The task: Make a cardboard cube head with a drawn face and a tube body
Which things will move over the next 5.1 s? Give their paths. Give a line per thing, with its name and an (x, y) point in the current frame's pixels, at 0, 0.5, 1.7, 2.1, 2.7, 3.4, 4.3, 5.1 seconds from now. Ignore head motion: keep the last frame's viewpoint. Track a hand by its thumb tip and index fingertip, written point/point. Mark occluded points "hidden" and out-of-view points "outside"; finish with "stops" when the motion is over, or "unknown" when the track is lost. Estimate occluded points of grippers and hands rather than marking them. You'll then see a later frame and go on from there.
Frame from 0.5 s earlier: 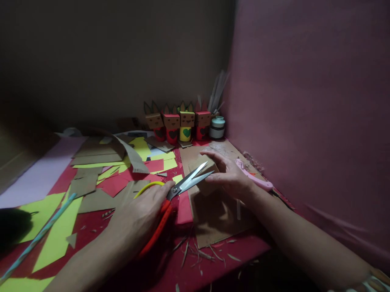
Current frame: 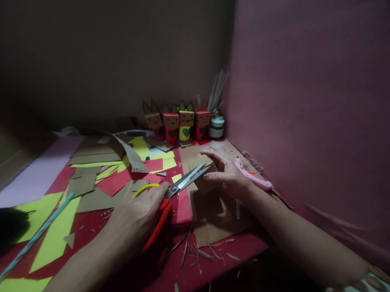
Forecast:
scissors with red and yellow handles: (168, 195) (150, 178) hidden (157, 175) (160, 177) (158, 175) hidden (160, 177)
small brown cardboard cube: (204, 174) (204, 171) (195, 178) (191, 186) (192, 193) (177, 191) (187, 191) (185, 192)
left hand: (162, 201)/(172, 190) (157, 189)/(162, 177) unknown
right hand: (203, 180)/(201, 154) (207, 177)/(203, 151) (195, 200)/(199, 149) (190, 206)/(189, 162) (194, 208)/(178, 175) (183, 220)/(184, 164) (186, 218)/(189, 170) (186, 214)/(185, 167)

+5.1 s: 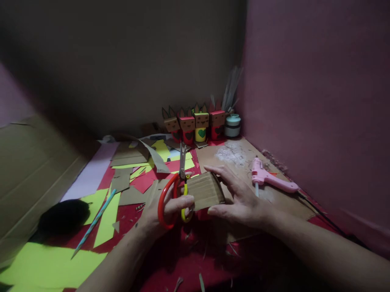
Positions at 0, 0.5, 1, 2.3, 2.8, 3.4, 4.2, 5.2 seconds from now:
scissors with red and yellow handles: (182, 177) (175, 181) hidden (190, 183) (169, 175) (172, 173) (179, 177) (188, 181)
small brown cardboard cube: (205, 191) (224, 188) (227, 184) (223, 197) (223, 175) (212, 177) stops
left hand: (194, 199)/(198, 193) (186, 189)/(190, 183) unknown
right hand: (207, 212)/(203, 169) (233, 164)/(205, 168) (233, 162)/(223, 169) (213, 174)/(209, 181) (217, 159)/(219, 164) (204, 153)/(211, 149) (201, 146)/(200, 131) (198, 175)/(206, 171)

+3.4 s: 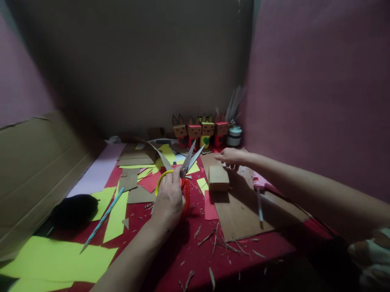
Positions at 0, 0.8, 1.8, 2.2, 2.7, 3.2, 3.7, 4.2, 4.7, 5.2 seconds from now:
scissors with red and yellow handles: (182, 174) (188, 178) (197, 181) (194, 178) (166, 165) (131, 187) (117, 193) (138, 197) (134, 204) (140, 203)
left hand: (179, 186)/(184, 168) (178, 183)/(184, 167) (188, 183)/(194, 169) (183, 182)/(190, 167) (163, 177)/(166, 159) (141, 194)/(137, 182) (129, 206)/(123, 183) (144, 208)/(139, 187) (142, 215)/(138, 197) (142, 212)/(137, 204)
right hand: (211, 158)/(218, 154) (213, 150)/(212, 137) (211, 174)/(216, 172) (225, 163)/(230, 162) outside outside/(181, 288) outside outside outside/(172, 236) (218, 200)/(208, 190)

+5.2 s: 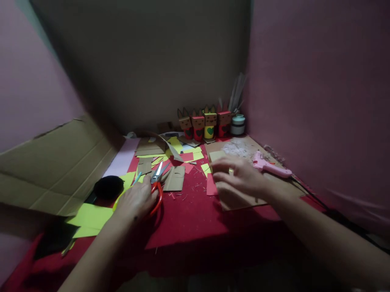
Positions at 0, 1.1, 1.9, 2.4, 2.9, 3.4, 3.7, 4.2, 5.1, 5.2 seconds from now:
small brown cardboard cube: (221, 168) (213, 157) (211, 166) (213, 170) (213, 170) (215, 153) (216, 154) (213, 158) (213, 164) (212, 165)
left hand: (155, 189)/(152, 184) (205, 157)/(204, 151) (198, 159)/(200, 164) (201, 164)/(201, 168) (204, 169)/(206, 168) (186, 156)/(186, 170) (208, 165)/(200, 150) (212, 169)/(202, 158) (207, 159)/(209, 158) (208, 159)/(209, 159)
right hand: (214, 177)/(206, 170) (217, 156)/(212, 145) (211, 168)/(207, 157) (209, 169)/(206, 164) (210, 172)/(206, 162) (217, 165)/(216, 144) (224, 166)/(217, 142) (214, 167)/(212, 143) (224, 154)/(212, 153) (222, 153)/(210, 155)

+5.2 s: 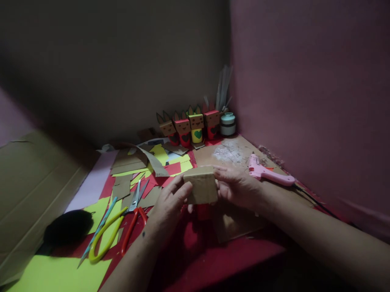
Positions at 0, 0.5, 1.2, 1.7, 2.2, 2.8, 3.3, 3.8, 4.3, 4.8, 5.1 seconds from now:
left hand: (193, 180)/(197, 176) (194, 180)/(193, 174) (194, 180)/(195, 172) (201, 188)/(195, 173) (208, 199)/(193, 167) (204, 195)/(191, 168) (201, 199)/(187, 164) (198, 196)/(204, 172) (199, 195)/(206, 172) (202, 192)/(202, 167) (203, 193)/(200, 167)
right hand: (210, 172)/(197, 171) (203, 180)/(194, 173) (203, 174)/(196, 172) (202, 181)/(195, 171) (202, 201)/(199, 158) (207, 195)/(200, 160) (211, 171)/(201, 166) (206, 181)/(200, 173) (205, 183)/(201, 176) (204, 182)/(198, 174) (203, 182)/(197, 172)

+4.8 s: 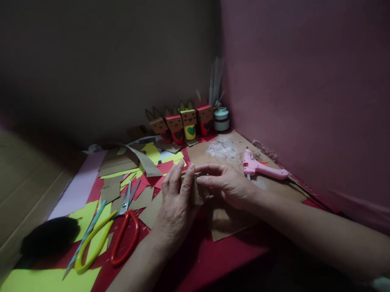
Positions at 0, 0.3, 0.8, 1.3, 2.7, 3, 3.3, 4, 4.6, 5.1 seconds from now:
small brown cardboard cube: (195, 189) (195, 189) (195, 190) (196, 190) (196, 184) (196, 184) (198, 183) (192, 176) (195, 175) (192, 183)
left hand: (196, 191)/(193, 165) (196, 191)/(191, 165) (195, 191)/(189, 167) (195, 191)/(190, 167) (196, 194)/(191, 165) (197, 193)/(194, 167) (195, 195)/(197, 172) (192, 197)/(180, 164) (185, 179)/(175, 161) (193, 184)/(184, 164)
right hand: (195, 181)/(190, 172) (194, 181)/(188, 171) (193, 183)/(187, 170) (192, 182)/(186, 168) (195, 177)/(190, 163) (196, 173)/(190, 164) (197, 173)/(193, 167) (198, 174)/(195, 161) (199, 181)/(195, 162) (193, 185)/(188, 169)

